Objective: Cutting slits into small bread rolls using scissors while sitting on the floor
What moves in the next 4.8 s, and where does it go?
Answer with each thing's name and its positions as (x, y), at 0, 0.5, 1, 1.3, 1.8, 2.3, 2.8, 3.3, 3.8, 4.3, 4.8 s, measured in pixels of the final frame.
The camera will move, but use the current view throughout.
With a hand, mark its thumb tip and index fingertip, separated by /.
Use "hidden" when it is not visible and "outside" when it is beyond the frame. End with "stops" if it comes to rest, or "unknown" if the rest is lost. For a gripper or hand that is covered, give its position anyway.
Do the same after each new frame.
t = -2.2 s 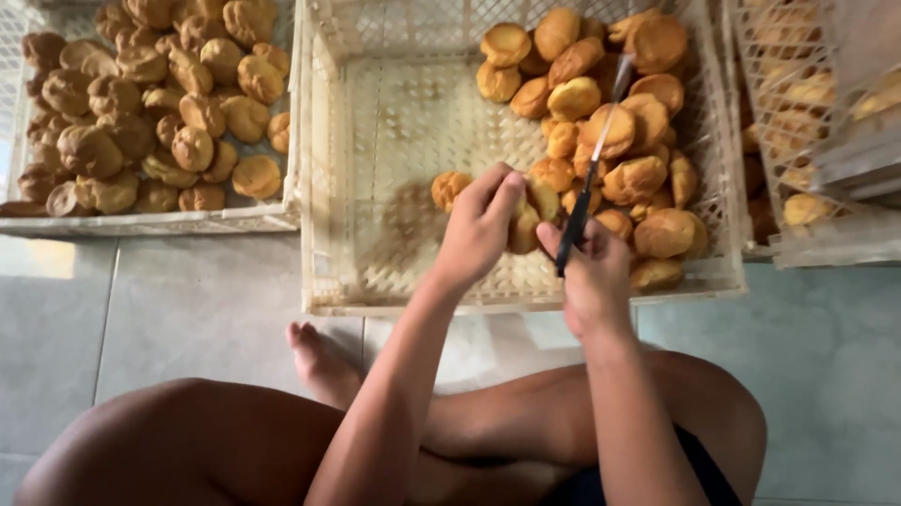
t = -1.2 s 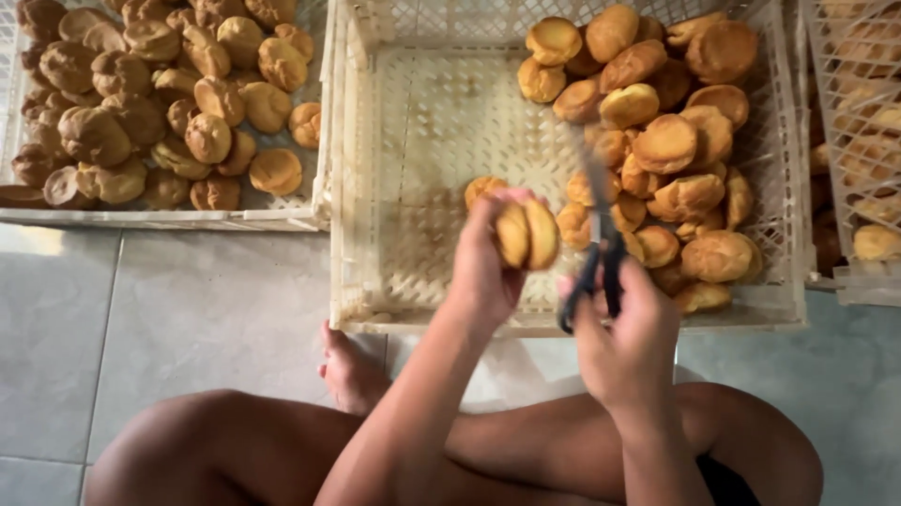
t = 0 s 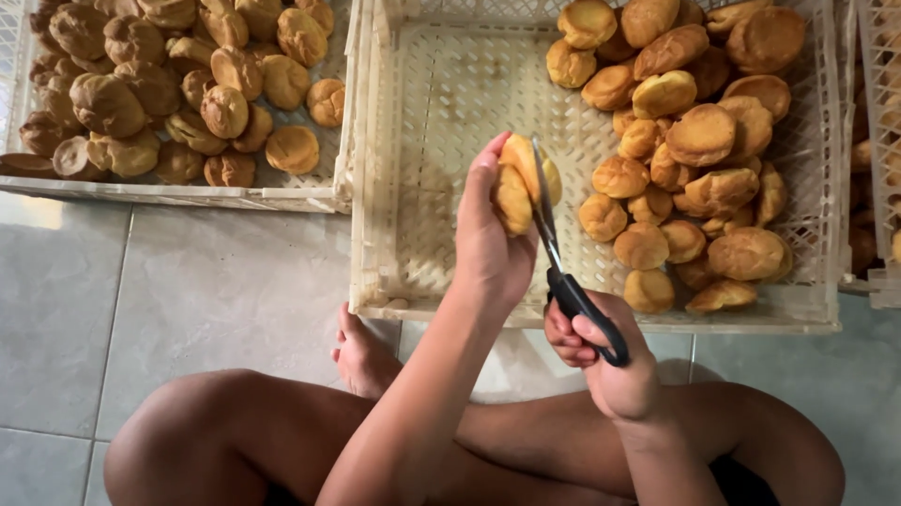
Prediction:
black-handled scissors: (558, 274) (563, 272) (510, 299) (508, 297) (527, 271) (522, 265) (758, 199) (733, 185) (714, 192) (732, 217) (628, 235)
small golden bread roll: (512, 200) (518, 210) (394, 162) (404, 163) (489, 189) (471, 178) hidden hidden hidden hidden hidden
oval golden bread roll: (532, 169) (541, 176) (413, 131) (423, 135) (524, 174) (526, 158) hidden hidden hidden hidden hidden
ridged yellow bread roll: (586, 22) (586, 22) (586, 22) (586, 22) (586, 22) (586, 22) (586, 22) outside (598, 37) (581, 225) (574, 224)
round yellow bread roll: (570, 63) (570, 63) (570, 63) (570, 63) (570, 63) (570, 63) (570, 63) (583, 70) (596, 78) (630, 221) (594, 217)
round orange-brown bread roll: (511, 178) (511, 178) (511, 178) (511, 178) (511, 178) (511, 178) (511, 178) (538, 151) (560, 128) (589, 133) (589, 133)
left hand: (487, 162)/(509, 135) (501, 172)/(522, 137) (355, 125)/(394, 103) (371, 128)/(407, 109) (463, 160)/(493, 130) (463, 180)/(489, 120) (301, 42)/outside (553, 49)/outside (570, 72)/(570, 36) (539, 227)/(550, 192) (527, 200)/(567, 172)
right hand: (577, 322)/(564, 331) (572, 332)/(572, 348) (542, 343)/(554, 365) (539, 341)/(546, 362) (539, 334)/(530, 335) (532, 317)/(534, 340) (749, 263)/(721, 273) (711, 236)/(706, 252) (664, 236)/(664, 248) (620, 229)/(644, 244) (544, 265)/(596, 223)

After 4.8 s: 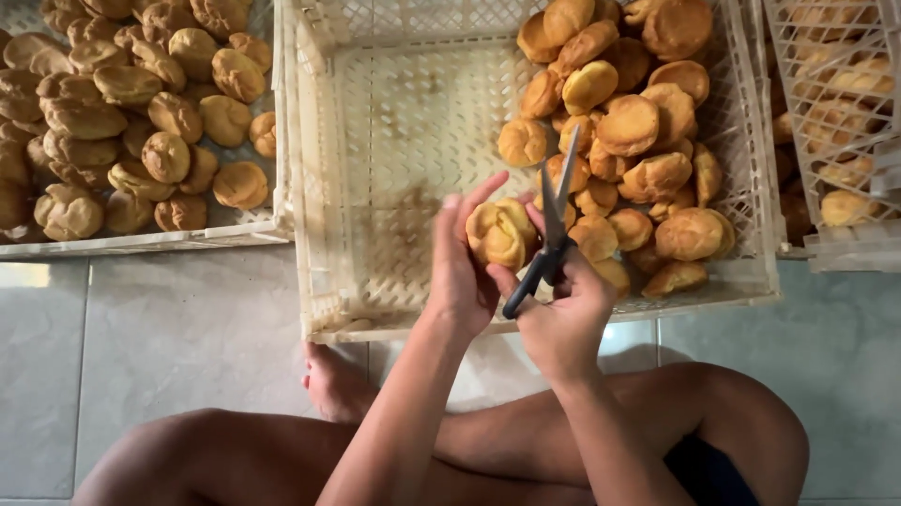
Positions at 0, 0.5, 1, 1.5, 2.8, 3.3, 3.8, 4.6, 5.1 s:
black-handled scissors: (553, 239) (488, 302) (493, 297) (518, 273) (471, 293) (484, 306) (476, 306) stops
ridged yellow bread roll: (497, 235) (353, 207) (359, 207) (462, 233) (384, 215) (371, 220) (385, 231) (373, 245) (391, 243)
round yellow bread roll: (524, 225) (397, 174) (402, 173) (496, 197) (422, 178) (407, 181) (428, 194) (420, 201) (443, 203)
left hand: (464, 216)/(502, 184) (344, 161)/(369, 139) (348, 163)/(372, 143) (458, 187)/(486, 158) (373, 170)/(396, 140) (350, 174)/(377, 143) (367, 189)/(402, 151) (366, 202)/(391, 162) (389, 203)/(417, 163)
right hand: (481, 276)/(522, 231) (513, 347)/(513, 356) (516, 340)/(524, 353) (529, 323)/(537, 343) (495, 341)/(496, 358) (510, 357)/(502, 360) (506, 365)/(496, 355) (502, 367)/(484, 361) (500, 356)/(506, 374)

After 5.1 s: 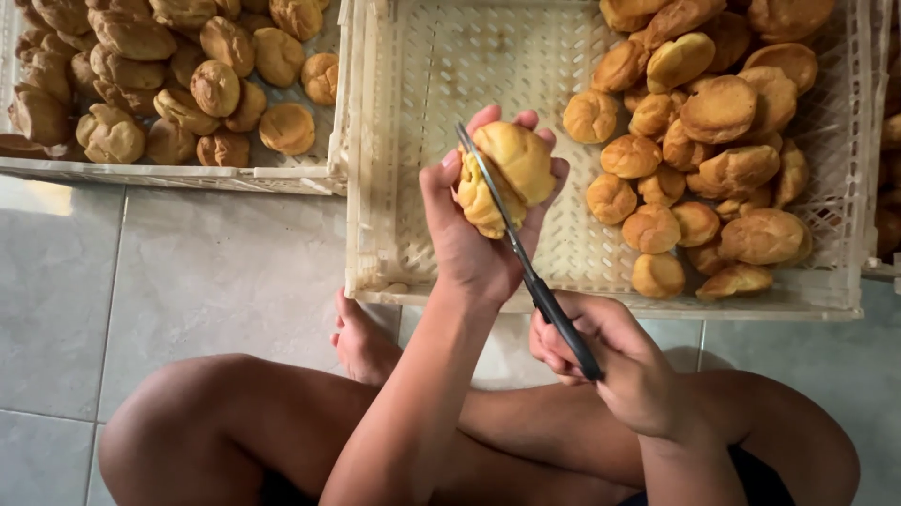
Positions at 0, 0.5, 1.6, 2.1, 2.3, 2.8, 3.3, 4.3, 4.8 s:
black-handled scissors: (532, 277) (560, 252) (801, 164) (654, 158) (618, 167) (657, 171) (688, 185) (542, 259) (549, 257)
ridged yellow bread roll: (481, 197) (511, 182) hidden hidden hidden hidden hidden hidden hidden
round yellow bread roll: (517, 162) (569, 166) hidden hidden hidden hidden hidden hidden hidden
round orange-brown bread roll: (590, 117) (590, 117) hidden (552, 200) (556, 192) (568, 194) (577, 210) (422, 134) (420, 134)
puffy golden bread roll: (619, 66) (619, 66) (612, 32) (550, 132) (555, 128) (625, 179) (608, 186) (450, 104) (446, 106)
flat round golden bread roll: hidden hidden hidden outside (438, 13) stops
left hand: (456, 154)/(491, 112) (501, 202)/(546, 109) (624, 50)/(605, 27) (513, 146)/(540, 140) (514, 147)/(536, 135) (541, 156)/(597, 148) (567, 162)/(591, 147) (384, 95)/(405, 78) (383, 97)/(403, 79)
right hand: (558, 336)/(560, 356) (583, 302)/(576, 326) (748, 213)/(734, 238) (570, 201)/(581, 204) (537, 228)/(570, 221) (625, 201)/(619, 210) (602, 200)/(627, 206) (568, 304)/(564, 315) (571, 304)/(573, 317)

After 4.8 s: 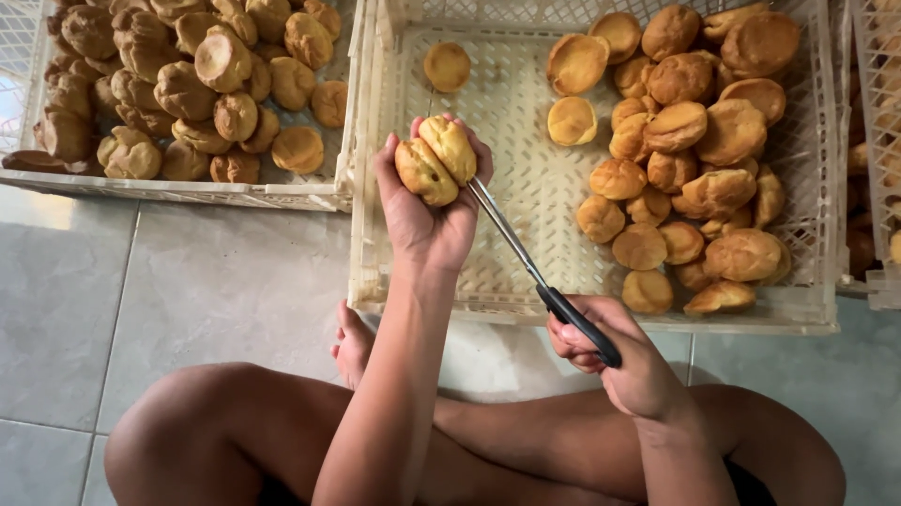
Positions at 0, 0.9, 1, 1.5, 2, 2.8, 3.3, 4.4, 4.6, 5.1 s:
black-handled scissors: (542, 285) (553, 287) (558, 284) (574, 277) (568, 269) (520, 308) (513, 305) (538, 277) (521, 296) (518, 292)
round orange-brown bread roll: (425, 171) (455, 191) (451, 187) (510, 209) (515, 216) (402, 174) (392, 177) (496, 208) (455, 219) (462, 220)
puffy golden bread roll: (449, 148) (475, 157) (469, 152) (536, 175) (547, 185) (415, 142) (402, 145) (529, 186) (486, 192) (492, 190)
left hand: (393, 139)/(412, 124) (419, 160)/(440, 134) (414, 159)/(437, 127) (487, 171)/(521, 142) (502, 176)/(535, 150) (372, 144)/(408, 116) (366, 147)/(397, 116) (477, 169)/(516, 148) (445, 178)/(475, 148) (446, 177)/(481, 150)
right hand: (563, 329)/(565, 342) (578, 332)/(572, 342) (583, 334)/(577, 343) (602, 331)/(586, 336) (578, 328)/(575, 345) (547, 351)/(556, 364) (543, 352)/(546, 366) (548, 340)/(541, 341) (532, 366)/(540, 358) (528, 364)/(531, 351)

